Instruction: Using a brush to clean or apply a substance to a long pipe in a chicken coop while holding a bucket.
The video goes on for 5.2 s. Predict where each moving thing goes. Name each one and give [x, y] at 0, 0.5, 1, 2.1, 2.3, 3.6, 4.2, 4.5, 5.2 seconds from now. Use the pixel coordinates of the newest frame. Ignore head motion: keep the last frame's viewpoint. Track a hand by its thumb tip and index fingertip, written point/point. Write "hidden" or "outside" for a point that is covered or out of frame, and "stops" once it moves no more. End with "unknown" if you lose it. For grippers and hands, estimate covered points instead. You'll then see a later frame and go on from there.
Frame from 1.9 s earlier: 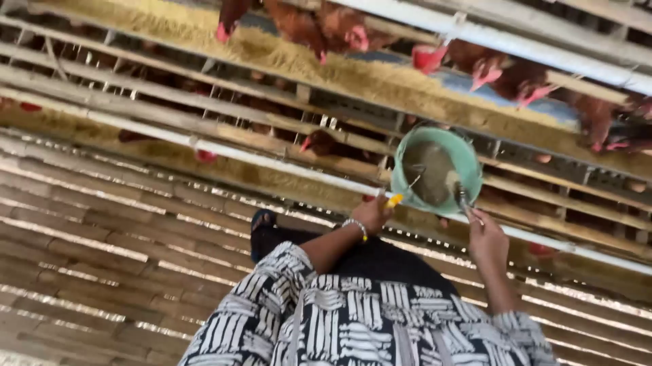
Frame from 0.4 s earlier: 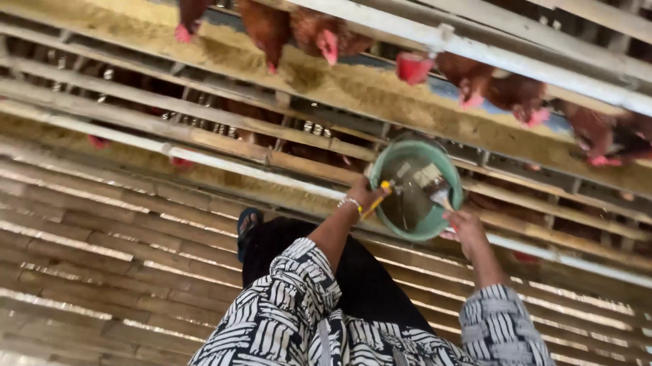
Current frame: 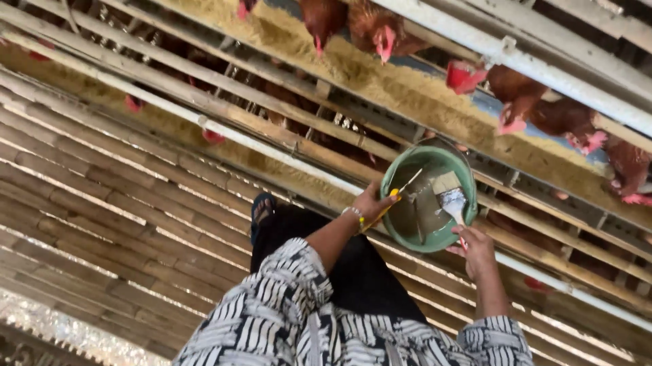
green plastic bucket: [429, 198] [330, 168] [178, 112] outside outside outside stops
flat paintbrush: [453, 203] [356, 160] [211, 101] outside outside outside outside [16, 7] [138, 57]
yellow-handled metal hook tool: [394, 195] [297, 170] [148, 118] outside outside outside outside outside outside
left hand: [402, 198]/[387, 188] [301, 173]/[293, 171] [146, 120]/[148, 123] outside outside outside outside outside outside
right hand: [457, 226]/[453, 229] [364, 183]/[363, 187] [220, 124]/[224, 128] [1, 8]/[17, 16] outside/[14, 17] outside [24, 6]/[38, 9] [1, 12]/[15, 11] [131, 65]/[138, 64]

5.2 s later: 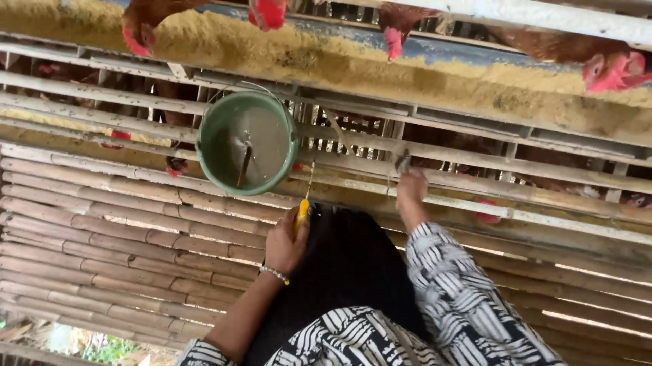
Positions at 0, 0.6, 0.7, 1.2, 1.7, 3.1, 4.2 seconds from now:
flat paintbrush: [404, 163] [346, 170] [368, 174] [355, 175] [386, 186] [406, 188] [513, 199]
yellow-handled metal hook tool: [305, 205] [313, 212] [316, 213] [325, 213] [347, 211] [389, 211] [427, 209]
left hand: [307, 223]/[300, 210] [316, 226]/[313, 216] [318, 226]/[315, 218] [325, 226]/[321, 217] [346, 224]/[340, 216] [388, 222]/[380, 217] [424, 223]/[413, 214]
right hand: [402, 173]/[404, 169] [349, 181]/[352, 176] [373, 182]/[373, 177] [358, 192]/[360, 181] [382, 199]/[386, 193] [411, 201]/[419, 202] [505, 212]/[502, 209]

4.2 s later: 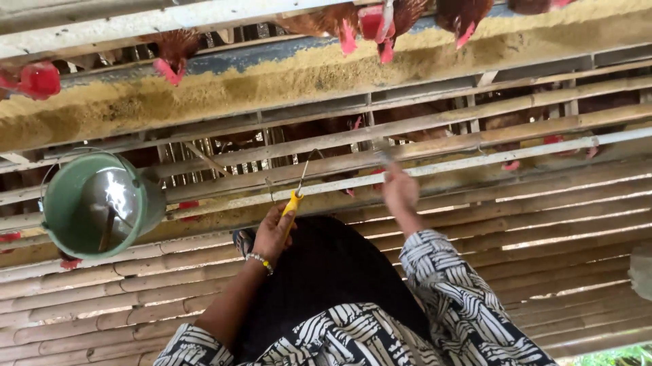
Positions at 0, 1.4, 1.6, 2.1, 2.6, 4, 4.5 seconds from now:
flat paintbrush: [385, 158] [315, 158] [352, 147] [327, 164] [365, 164] [158, 195] [104, 213]
yellow-handled metal hook tool: [295, 197] [267, 205] [263, 200] [272, 204] [260, 209] [117, 240] [117, 235]
left hand: [292, 212]/[289, 207] [268, 215]/[265, 214] [266, 215]/[263, 213] [272, 214]/[270, 212] [261, 220]/[258, 218] [116, 262]/[120, 246] [121, 252]/[125, 241]
right hand: [382, 172]/[381, 170] [328, 185]/[323, 179] [341, 180]/[342, 178] [341, 188]/[337, 182] [368, 185]/[370, 188] [171, 215]/[172, 199] [112, 219]/[120, 215]

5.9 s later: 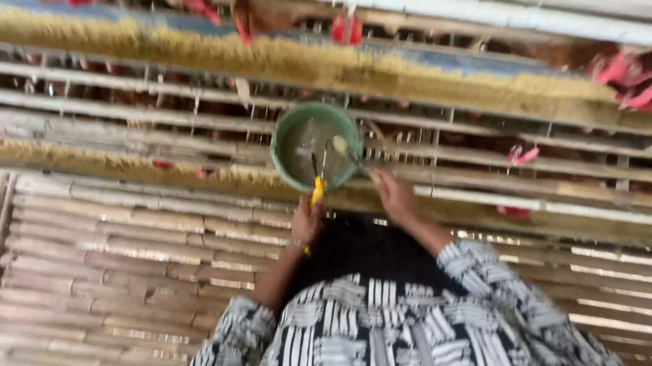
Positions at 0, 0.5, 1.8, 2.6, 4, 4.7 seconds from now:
flat paintbrush: [354, 159] [365, 157] [462, 158] [375, 178] [394, 179] [417, 184]
yellow-handled metal hook tool: [320, 184] [336, 181] [379, 193] [364, 199] [365, 213] [372, 210]
left hand: [322, 197]/[317, 191] [339, 198]/[332, 189] [383, 213]/[374, 202] [368, 218]/[359, 207] [364, 230]/[358, 218] [371, 230]/[364, 217]
right hand: [375, 184]/[371, 171] [386, 187]/[382, 171] [452, 171]/[450, 173] [389, 194]/[383, 192] [398, 200]/[400, 191] [407, 198]/[406, 195]

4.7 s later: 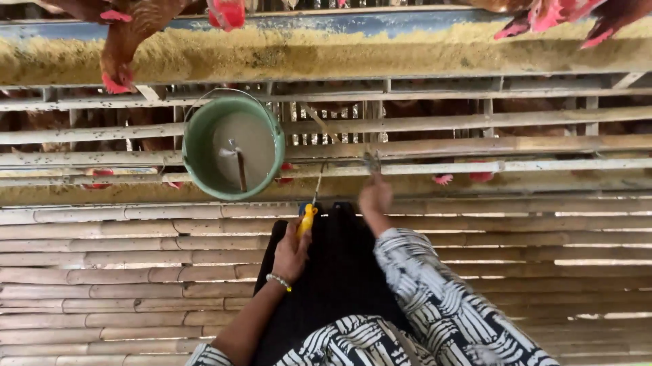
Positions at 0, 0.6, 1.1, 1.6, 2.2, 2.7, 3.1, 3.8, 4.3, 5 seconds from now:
flat paintbrush: [373, 166] [398, 150] [345, 173] [379, 166] [382, 162] [383, 165] [484, 156] [447, 165] [458, 162] [512, 157]
yellow-handled metal hook tool: [311, 210] [313, 191] [312, 184] [314, 184] [329, 186] [366, 185] [401, 185] [432, 187] [437, 189] [440, 192]
left hand: [310, 233]/[305, 218] [307, 211]/[305, 198] [309, 200]/[308, 192] [307, 203]/[306, 193] [324, 203]/[320, 193] [365, 203]/[358, 194] [399, 204]/[391, 194] [431, 206]/[421, 197] [437, 210]/[426, 200] [441, 212]/[431, 201]
right hand: [364, 183]/[364, 179] [403, 170]/[399, 170] [371, 181]/[368, 183] [383, 189]/[379, 195] [398, 178]/[397, 174] [394, 181]/[390, 176] [482, 170]/[481, 168] [450, 192]/[447, 194] [448, 180]/[450, 187] [508, 177]/[504, 177]

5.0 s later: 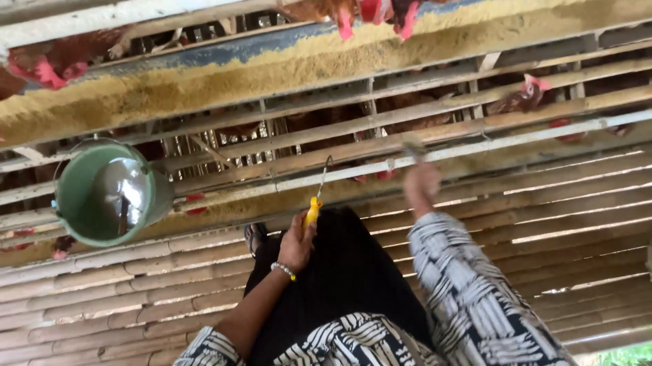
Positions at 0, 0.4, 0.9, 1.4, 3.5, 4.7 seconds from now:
flat paintbrush: [415, 153] [418, 155] [419, 159] [362, 166] [271, 184] [260, 190]
yellow-handled metal hook tool: [315, 204] [328, 205] [318, 202] [303, 202] [182, 221] [192, 217]
left hand: [314, 225]/[311, 214] [325, 221]/[321, 211] [317, 219]/[313, 210] [304, 219]/[299, 211] [178, 239]/[179, 228] [189, 234]/[189, 226]
right hand: [413, 173]/[413, 173] [419, 178]/[424, 180] [413, 175]/[419, 181] [372, 184]/[377, 189] [272, 210]/[274, 210] [274, 206]/[273, 213]

